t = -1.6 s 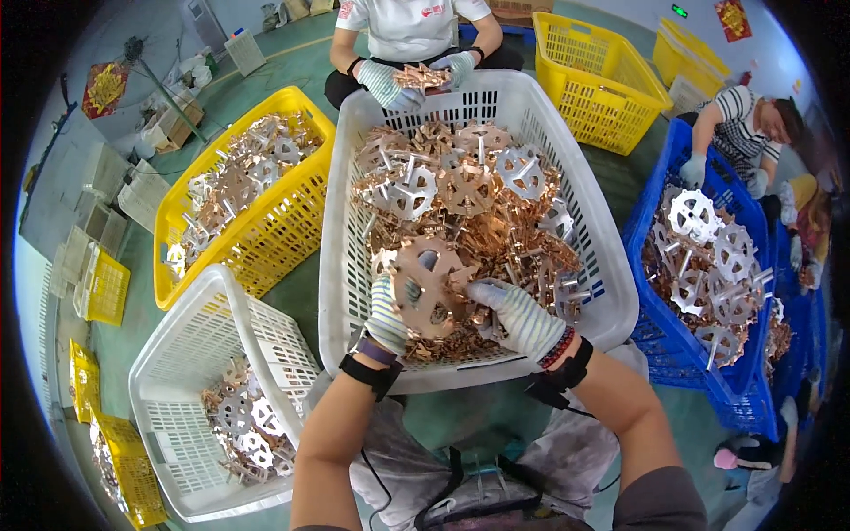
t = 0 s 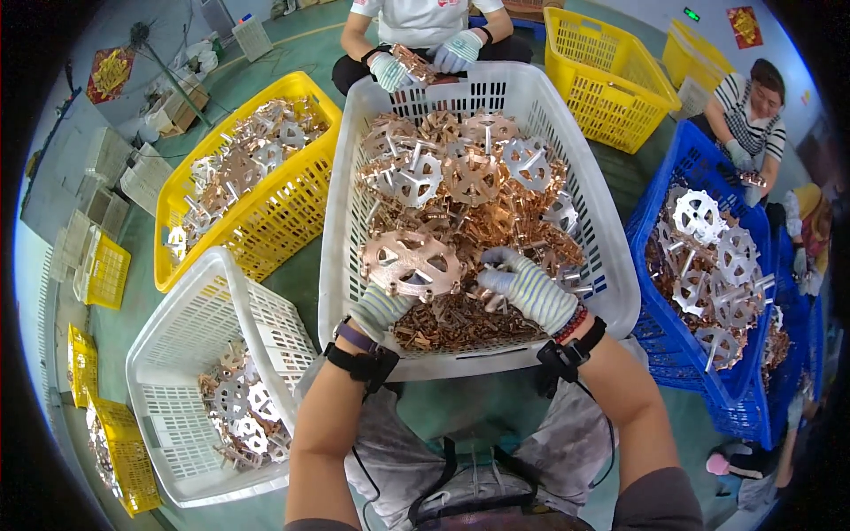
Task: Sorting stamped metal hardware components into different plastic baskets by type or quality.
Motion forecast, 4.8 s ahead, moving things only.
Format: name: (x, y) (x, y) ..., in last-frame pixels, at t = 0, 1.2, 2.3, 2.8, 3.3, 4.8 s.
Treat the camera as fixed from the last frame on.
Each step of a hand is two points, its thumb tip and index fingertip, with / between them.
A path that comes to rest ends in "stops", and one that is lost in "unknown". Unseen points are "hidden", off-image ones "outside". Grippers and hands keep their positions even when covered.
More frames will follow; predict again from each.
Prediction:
copper-colored slotted disc: (412, 263) (233, 411) hidden hidden hidden hidden
copper-colored slotted disc: hidden (432, 223) (438, 278) (431, 282) (416, 270) (414, 270)
left hand: (425, 280)/(428, 252) (324, 234)/(329, 218) (433, 278)/(444, 240) (419, 261)/(441, 238) (412, 264)/(428, 233) (416, 268)/(410, 244)
right hand: (483, 274)/(479, 266) (405, 265)/(421, 242) (504, 264)/(495, 254) (472, 282)/(477, 270) (500, 293)/(497, 284) (475, 277)/(473, 277)

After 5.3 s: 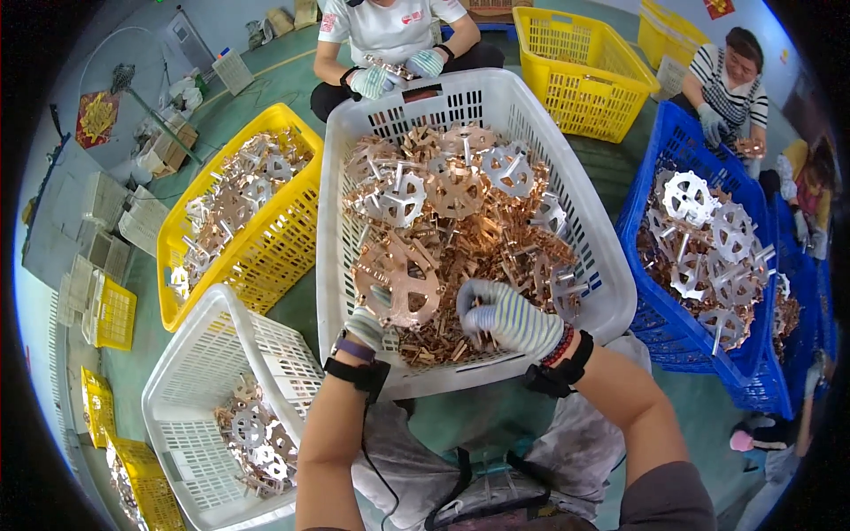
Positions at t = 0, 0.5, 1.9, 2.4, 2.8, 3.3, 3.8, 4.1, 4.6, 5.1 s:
copper-colored slotted disc: (397, 280) (417, 287) (397, 281) (424, 300) (365, 285) (286, 454) stops
copper-colored slotted disc: hidden hidden hidden hidden hidden hidden (350, 264) (343, 275) (275, 332) (374, 293)
left hand: (421, 297)/(421, 265) (446, 298)/(439, 258) (415, 305)/(418, 271) (433, 299)/(435, 284) (370, 289)/(368, 267) (289, 291)/(277, 271) (304, 268)/(301, 249) (306, 266)/(302, 248) (431, 307)/(430, 281) (458, 304)/(459, 264)
right hand: (466, 322)/(462, 318) (463, 313)/(459, 296) (455, 322)/(455, 313) (473, 288)/(472, 282) (467, 304)/(467, 287) (461, 299)/(458, 287) (394, 305)/(400, 296) (408, 303)/(407, 295) (474, 300)/(461, 291) (489, 276)/(483, 266)

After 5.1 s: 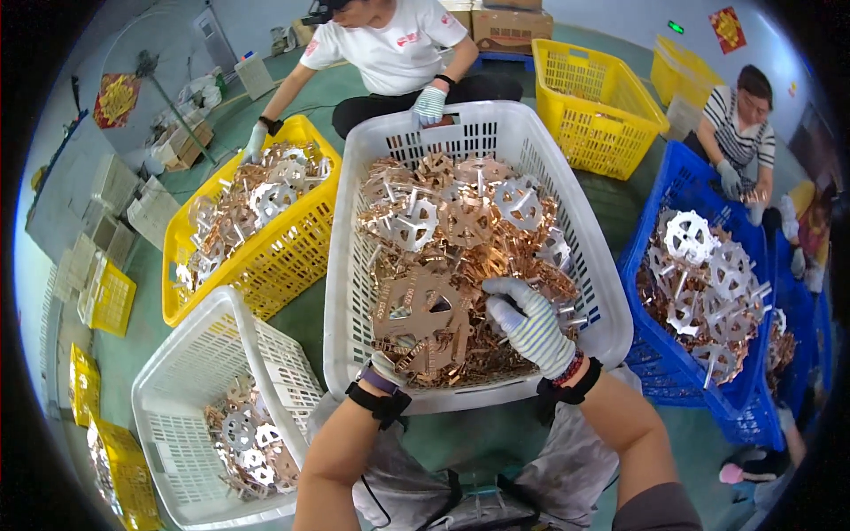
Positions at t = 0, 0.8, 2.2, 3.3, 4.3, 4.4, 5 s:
copper-colored slotted disc: (421, 316) (471, 358) (451, 339) (459, 324) (418, 321) (413, 331) (412, 342)
left hand: (460, 330)/(465, 292) (439, 336)/(449, 331) (459, 347)/(462, 327) (445, 337)/(441, 326) (444, 338)/(437, 326) (450, 343)/(443, 331) (460, 342)/(455, 331)
right hand: (493, 305)/(488, 296) (439, 368)/(435, 346) (454, 367)/(447, 361) (443, 355)/(442, 332) (459, 332)/(447, 315) (451, 336)/(438, 321) (471, 333)/(460, 319)

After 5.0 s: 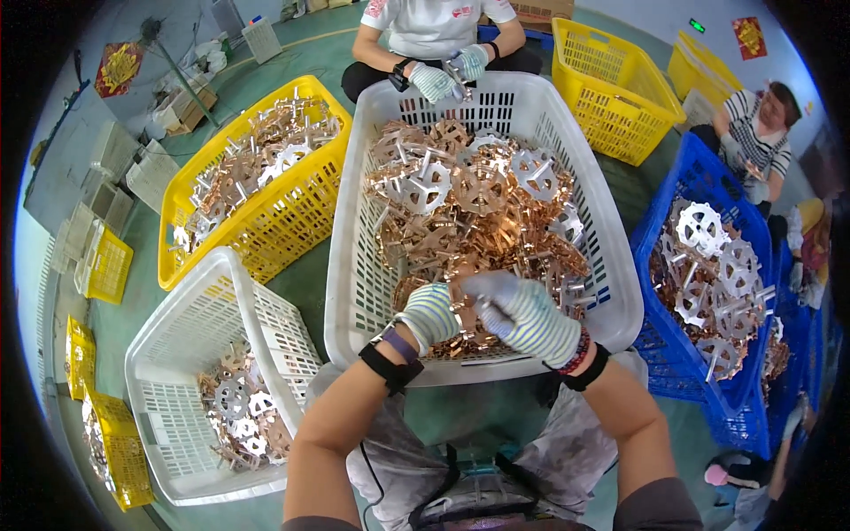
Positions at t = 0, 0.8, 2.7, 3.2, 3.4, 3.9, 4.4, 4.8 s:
copper-colored slotted disc: (465, 297) (470, 300) (440, 277) (458, 300) (463, 283) (457, 287) (421, 269) (444, 277)
left hand: (468, 312)/(462, 300) (460, 312)/(454, 310) (432, 290)/(422, 287) (471, 313)/(469, 300) (461, 306)/(462, 296) (462, 309)/(453, 302) (454, 281)/(459, 261) (480, 284)/(490, 257)
right hand: (488, 302)/(477, 286) (493, 296)/(483, 279) (487, 294)/(486, 271) (471, 312)/(469, 303) (466, 328)/(466, 316) (469, 299)/(470, 282) (505, 304)/(496, 287) (523, 283)/(509, 268)

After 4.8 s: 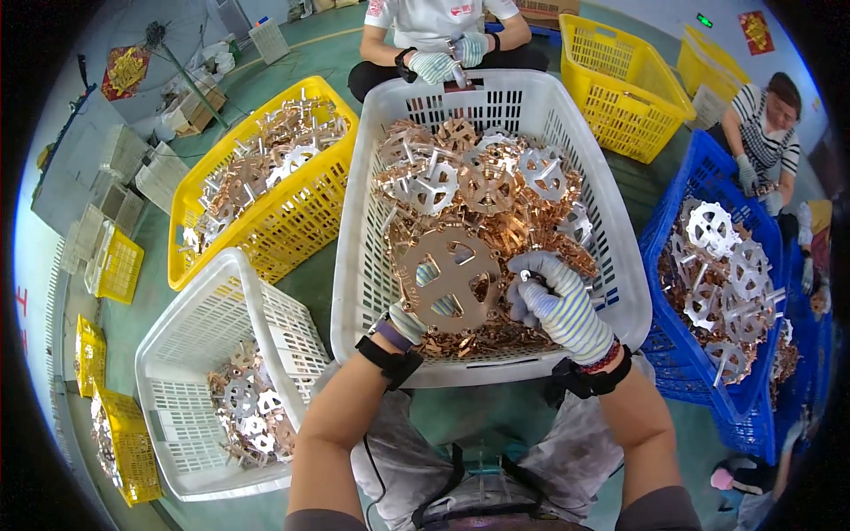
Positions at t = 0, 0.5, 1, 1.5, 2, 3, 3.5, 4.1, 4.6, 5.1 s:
copper-colored slotted disc: (450, 277) (484, 332) (400, 270) (283, 435) stops
copper-colored slotted disc: hidden hidden hidden hidden (454, 238) (482, 263) (480, 274) (464, 283) (476, 317) (481, 301)
left hand: (482, 286)/(493, 259) (470, 338)/(469, 323) (415, 299)/(419, 289) (253, 282)/(256, 260) (325, 251)/(332, 231) (450, 277)/(461, 259) (446, 276)/(465, 266) (459, 295)/(473, 272) (476, 325)/(474, 309) (480, 324)/(476, 310)
right hand: (525, 286)/(512, 270) (484, 297)/(486, 281) (502, 280)/(497, 269) (495, 284)/(491, 271) (453, 295)/(459, 278) (531, 261)/(514, 253) (525, 276)/(506, 264) (503, 282)/(512, 258) (478, 313)/(481, 294) (540, 279)/(531, 270)

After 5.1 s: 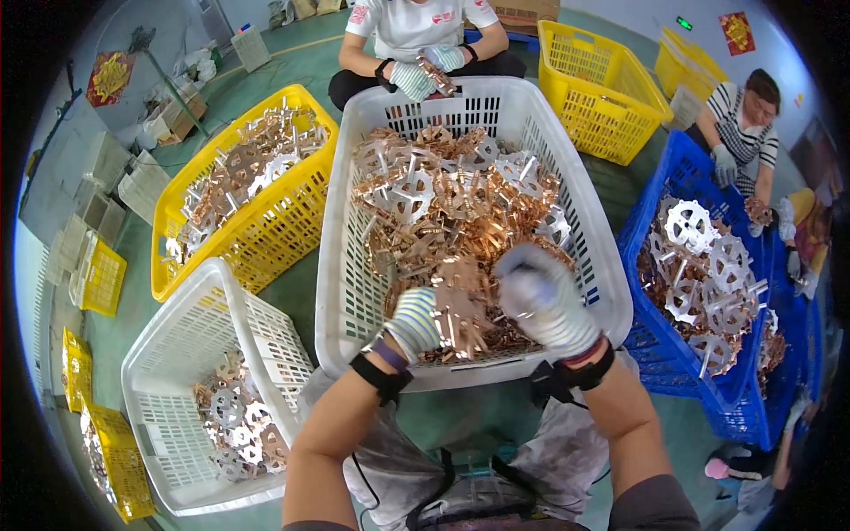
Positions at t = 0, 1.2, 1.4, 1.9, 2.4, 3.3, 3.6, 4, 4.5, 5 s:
copper-colored slotted disc: (458, 305) (328, 278) (338, 272) (348, 270) (396, 283) (449, 320) (439, 319) (441, 296) (455, 325) (457, 312)
left hand: (459, 328)/(454, 315) (320, 276)/(344, 251) (323, 262)/(352, 242) (336, 260)/(373, 246) (375, 261)/(418, 259) (449, 332)/(448, 320) (439, 317)/(433, 314) (441, 298)/(441, 287) (460, 339)/(463, 319) (448, 321)/(438, 312)
right hand: (514, 281)/(505, 272) (441, 443)/(432, 438) (457, 422)/(454, 415) (461, 424)/(461, 416) (471, 310)/(460, 312) (435, 309)/(431, 287) (433, 306)/(426, 299) (478, 287)/(474, 275) (452, 287)/(445, 272) (455, 295)/(446, 274)

